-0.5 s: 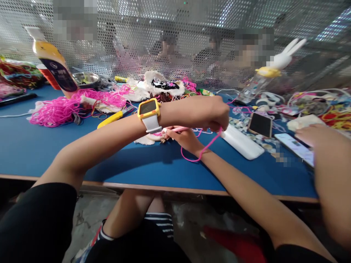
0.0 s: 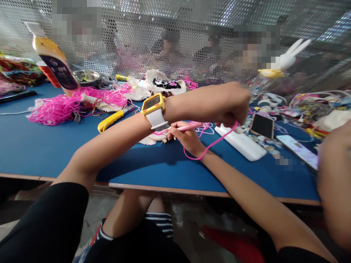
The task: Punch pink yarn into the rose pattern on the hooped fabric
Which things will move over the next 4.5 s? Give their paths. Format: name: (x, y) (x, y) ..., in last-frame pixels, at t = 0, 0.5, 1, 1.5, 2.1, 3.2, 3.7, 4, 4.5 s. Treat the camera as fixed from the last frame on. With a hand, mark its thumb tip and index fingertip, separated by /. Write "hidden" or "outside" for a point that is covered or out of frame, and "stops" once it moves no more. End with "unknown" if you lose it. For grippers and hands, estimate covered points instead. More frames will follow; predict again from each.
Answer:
hooped fabric with pink rose: (158, 134) (158, 134) (154, 131) (153, 131) (152, 130) (152, 130) (151, 131) (151, 131) (156, 128)
pink punch needle: (186, 128) (184, 127) (187, 136) (191, 140) (178, 149) (191, 143) (192, 143) (189, 143) (176, 145)
pink working yarn strand: (204, 153) (193, 164) (196, 161) (198, 163) (192, 167) (198, 163) (199, 162) (197, 164) (192, 163)
right hand: (350, 119)/(272, 116) (159, 133)/(160, 135) (161, 137)/(160, 137) (166, 137)/(167, 143) (160, 144)/(157, 146) (164, 140)/(166, 145) (164, 139)/(167, 145) (163, 141)/(165, 145) (159, 142)/(158, 142)

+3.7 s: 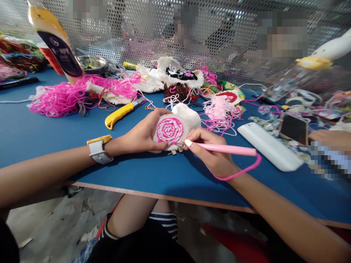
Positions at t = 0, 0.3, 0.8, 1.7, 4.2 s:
hooped fabric with pink rose: (169, 130) (170, 130) (176, 127) (189, 113) (198, 128)
pink punch needle: (224, 149) (219, 149) (198, 148) (210, 126) (190, 122)
pink working yarn strand: (234, 176) (231, 177) (217, 172) (216, 167) (209, 159)
left hand: (168, 145)/(174, 116) (167, 144)/(174, 117) (171, 140)/(174, 113) (186, 130)/(186, 102) (307, 124)/(299, 137)
right hand: (185, 142)/(186, 147) (183, 143)/(183, 148) (177, 144)/(174, 143) (208, 126)/(206, 125) (339, 136)/(347, 144)

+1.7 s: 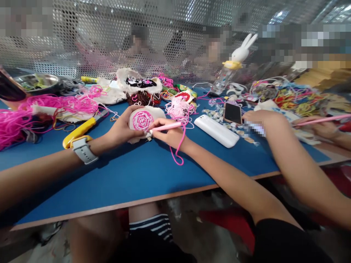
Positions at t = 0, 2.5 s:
hooped fabric with pink rose: (143, 121) (151, 132)
left hand: (148, 135)/(144, 110) (217, 115)/(218, 124)
right hand: (164, 127)/(164, 127) (254, 115)/(260, 119)

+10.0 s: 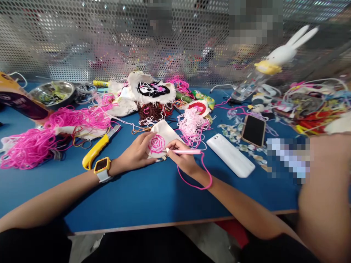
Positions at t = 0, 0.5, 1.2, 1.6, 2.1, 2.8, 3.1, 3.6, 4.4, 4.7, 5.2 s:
pink punch needle: (185, 152) (178, 155) (192, 155) (190, 155) (192, 157) (193, 156) (194, 157) (182, 153) (184, 158) (188, 158) (190, 158)
pink working yarn strand: (202, 188) (203, 190) (207, 190) (207, 191) (206, 189) (204, 186) (203, 187) (196, 184) stops
left hand: (158, 160)/(159, 134) (159, 162)/(159, 138) (158, 162)/(159, 139) (158, 163)/(159, 139) (158, 163)/(159, 142) (158, 161)/(158, 142) (157, 161)/(158, 143) (157, 160)/(158, 141) (149, 142)/(152, 130) stops
right hand: (168, 146)/(168, 147) (164, 154)/(165, 156) (170, 150)/(171, 154) (170, 152)/(174, 156) (172, 152)/(176, 156) (173, 150)/(177, 156) (174, 150)/(178, 156) (167, 152)/(168, 154) (169, 154)/(172, 157) (171, 153)/(175, 158) (174, 152)/(177, 157)

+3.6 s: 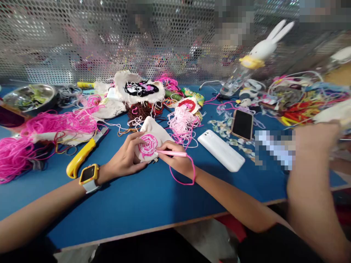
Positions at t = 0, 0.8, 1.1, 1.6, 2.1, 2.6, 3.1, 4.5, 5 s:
pink punch needle: (172, 153) (174, 158) (178, 158) (180, 158) (173, 157) (182, 157) (181, 158) (183, 157) (175, 156)
left hand: (148, 162)/(147, 143) (138, 144)/(141, 131) (137, 144)/(140, 131) (138, 145)/(140, 132) (137, 146)/(140, 133) stops
right hand: (157, 153)/(158, 155) (158, 155)/(162, 158) (160, 154)/(165, 158) (163, 152)/(167, 157) (158, 155)/(160, 160) (164, 151)/(168, 159) (162, 154)/(167, 160) (165, 152)/(169, 159) (160, 155)/(158, 157)

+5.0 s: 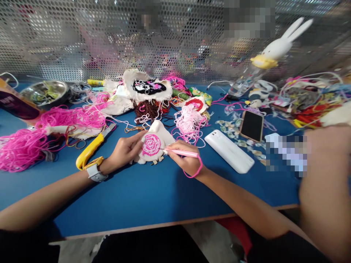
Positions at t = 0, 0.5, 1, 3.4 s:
pink punch needle: (183, 153) (183, 152) (190, 162) (194, 159)
pink working yarn strand: (195, 175) (195, 171) (200, 179) (204, 174)
right hand: (167, 151)/(164, 153) (168, 150)/(167, 151) (171, 154)/(170, 156) (301, 115)/(304, 127)

